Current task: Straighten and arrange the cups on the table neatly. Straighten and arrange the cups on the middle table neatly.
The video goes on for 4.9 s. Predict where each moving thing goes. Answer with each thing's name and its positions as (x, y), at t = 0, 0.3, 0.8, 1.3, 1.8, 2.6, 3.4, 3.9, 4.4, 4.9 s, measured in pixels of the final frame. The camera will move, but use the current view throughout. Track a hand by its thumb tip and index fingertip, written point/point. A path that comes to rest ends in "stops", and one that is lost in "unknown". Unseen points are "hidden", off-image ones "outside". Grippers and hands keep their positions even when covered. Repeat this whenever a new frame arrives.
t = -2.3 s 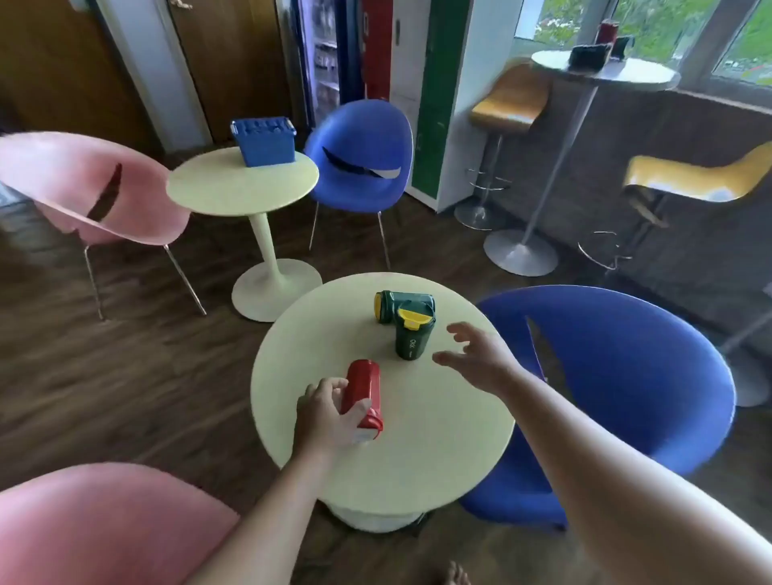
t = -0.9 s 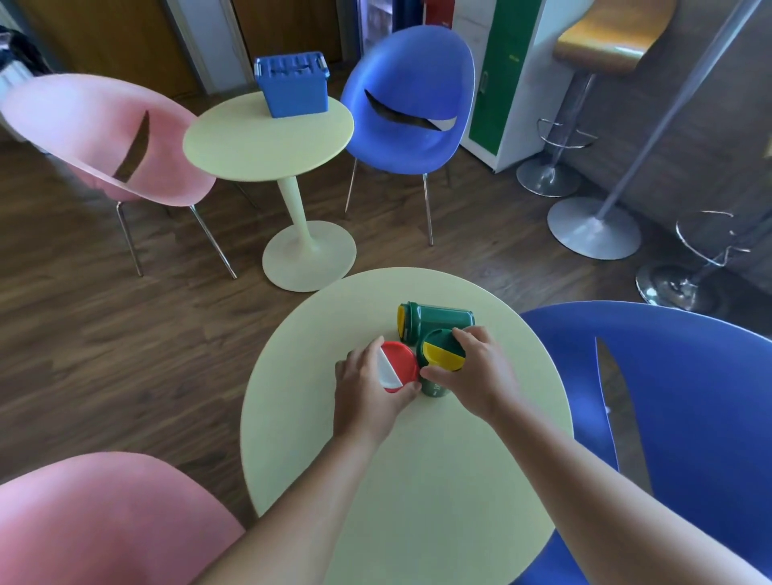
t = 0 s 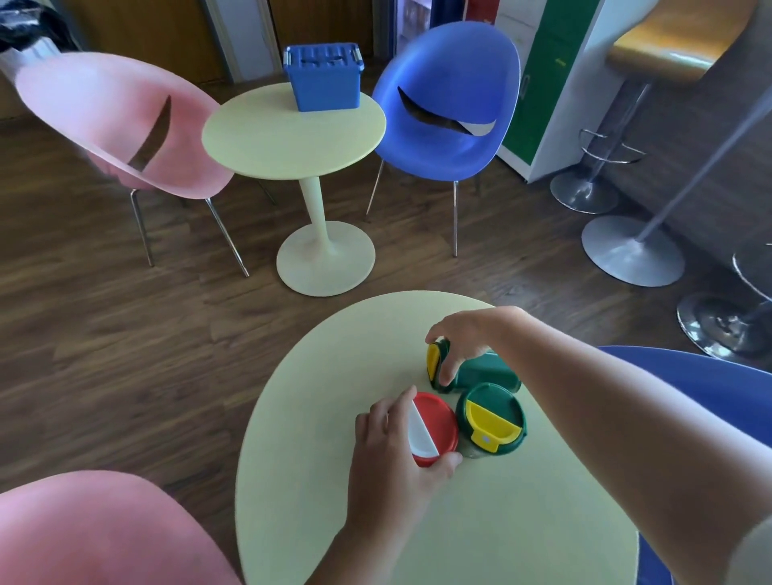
red cup with white lid flap: (429, 429) (429, 428) (433, 430) (429, 431) (430, 432) (429, 436) (429, 435) (446, 464) hidden hidden
green cup with yellow lid flap: (489, 421) (489, 421) (489, 421) (489, 421) (489, 421) (497, 430) (491, 429) (505, 421) (505, 421) hidden
green cup with yellow lid flap: (472, 367) (461, 349) (440, 339) (441, 353) (446, 367) (449, 362) (449, 362) (449, 362) (449, 362) hidden
left hand: (463, 458)/(413, 382) (463, 459)/(415, 383) (464, 458)/(419, 383) (451, 463)/(410, 386) (450, 465)/(411, 385) (448, 463)/(405, 387) (448, 464)/(406, 388) (495, 443)/(443, 349) unknown
right hand: (440, 385)/(431, 337) (438, 364)/(430, 305) (445, 366)/(434, 297) (447, 327)/(435, 323) (451, 343)/(446, 319) (496, 476)/(504, 377) (481, 464)/(505, 388) (540, 472)/(592, 381) outside unknown

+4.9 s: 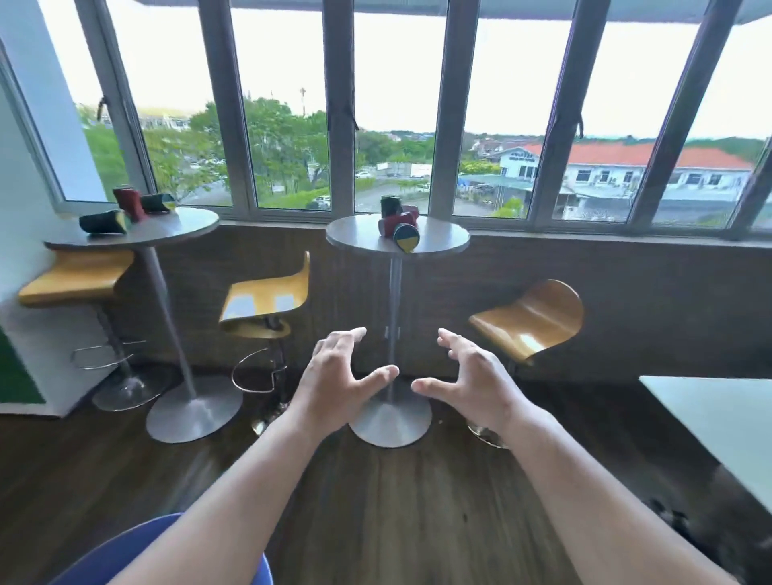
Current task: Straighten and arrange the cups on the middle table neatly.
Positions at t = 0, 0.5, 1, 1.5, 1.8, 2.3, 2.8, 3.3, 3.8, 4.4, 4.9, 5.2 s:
green cup with yellow lid flap: (405, 235) (405, 235) (405, 235) (405, 235) (405, 233) (430, 213) stops
left hand: (394, 368)/(364, 329) (416, 263)/(396, 247) (405, 221)/(389, 213) (386, 195)/(385, 191) (388, 199)/(390, 195) (388, 198)/(391, 192) (391, 210)/(380, 206) (398, 225)/(386, 230) (393, 229)/(391, 224) (394, 225)/(389, 215) (396, 209)/(389, 195) (395, 211)/(390, 195)
right hand: (413, 385)/(442, 327) (437, 266)/(455, 241) (420, 228)/(430, 211) (393, 236)/(413, 218) (394, 244)/(412, 225) (425, 204)/(435, 200) stops

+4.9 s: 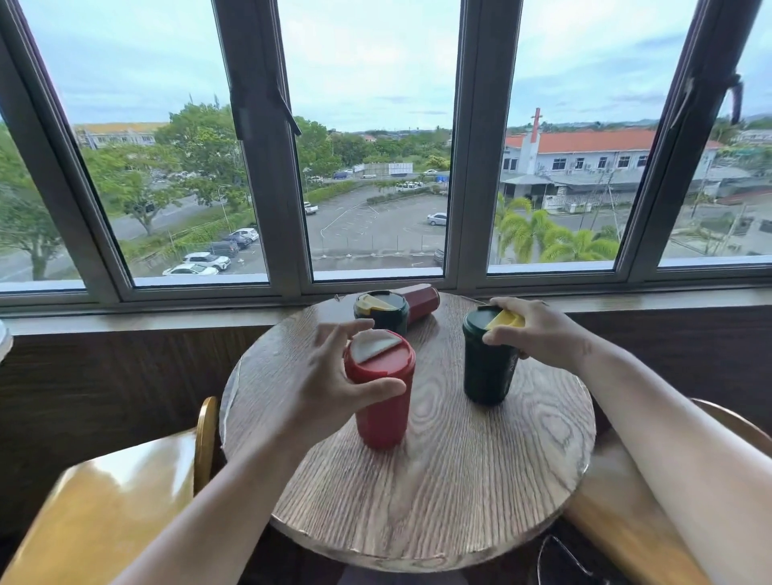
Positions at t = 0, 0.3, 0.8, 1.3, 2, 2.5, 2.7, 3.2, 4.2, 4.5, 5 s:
green cup with yellow lid flap: (490, 353) (490, 353) (489, 354) (461, 347) (431, 355) stops
red cup with white lid flap: (381, 387) (385, 386) (376, 370) (374, 369) (374, 371) (374, 371) (374, 371) (374, 371) (377, 359) stops
left hand: (404, 388)/(377, 321) (400, 387)/(380, 321) (396, 373)/(364, 334) (395, 364)/(358, 327) (359, 302)/(344, 294) (362, 295)/(351, 314) (357, 289)/(354, 304) (368, 288)/(374, 290) (368, 327)/(365, 308) (373, 326)/(362, 308) (356, 340)/(363, 316)
right hand: (485, 333)/(488, 302) (485, 334)/(489, 300) (483, 344)/(489, 300) (457, 347)/(463, 290) (426, 355)/(431, 293) (422, 356)/(431, 300) (428, 357)/(432, 303) (423, 352)/(425, 300) (407, 302)/(386, 275) (404, 322)/(373, 306) (432, 294)/(416, 270)

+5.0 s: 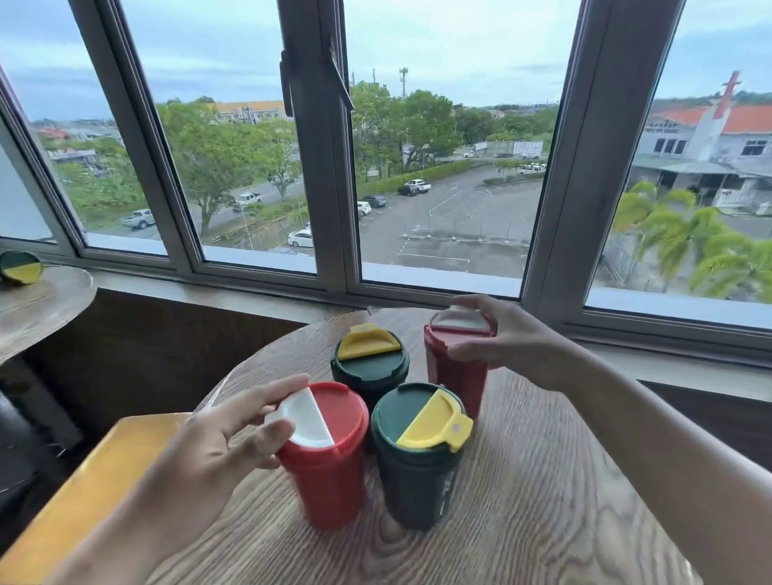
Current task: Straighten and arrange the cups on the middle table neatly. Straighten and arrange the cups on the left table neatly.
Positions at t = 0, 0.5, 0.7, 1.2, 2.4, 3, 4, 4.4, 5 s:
red cup with white lid flap: (458, 358) (455, 368) (447, 369) (447, 372) hidden hidden hidden hidden hidden
green cup with yellow lid flap: (19, 268) (19, 268) (19, 268) (19, 268) (19, 268) (19, 268) (19, 268) (19, 268) (3, 262)
left hand: (288, 425)/(310, 387) (288, 423)/(308, 385) (286, 424)/(309, 386) (271, 388)/(301, 363) outside outside outside outside outside
right hand: (449, 356)/(446, 308) (470, 331)/(463, 345) (462, 335)/(455, 351) (431, 318)/(435, 318) outside outside outside outside outside/(23, 252)

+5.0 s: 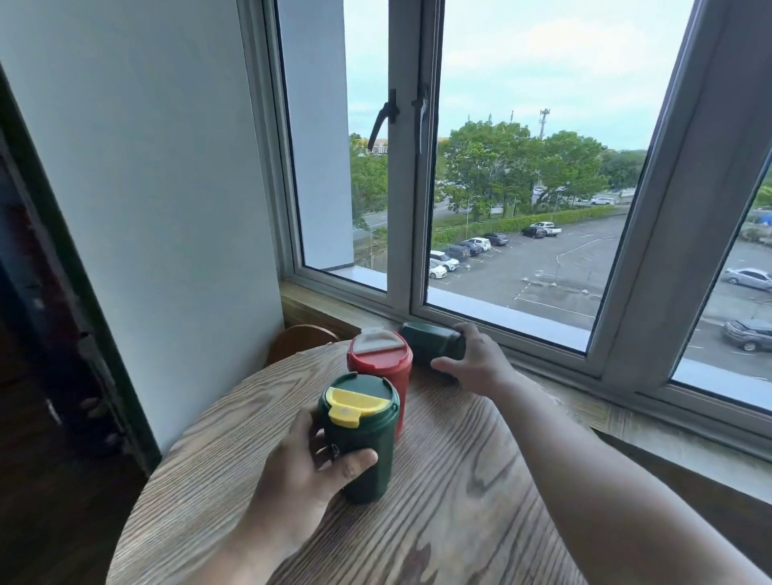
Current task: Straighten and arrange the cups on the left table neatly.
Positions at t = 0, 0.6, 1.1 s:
green cup with yellow lid flap: (434, 345) (451, 418) (430, 420)
right hand: (431, 367)/(455, 332) (444, 423)/(438, 338) (415, 425)/(421, 357)

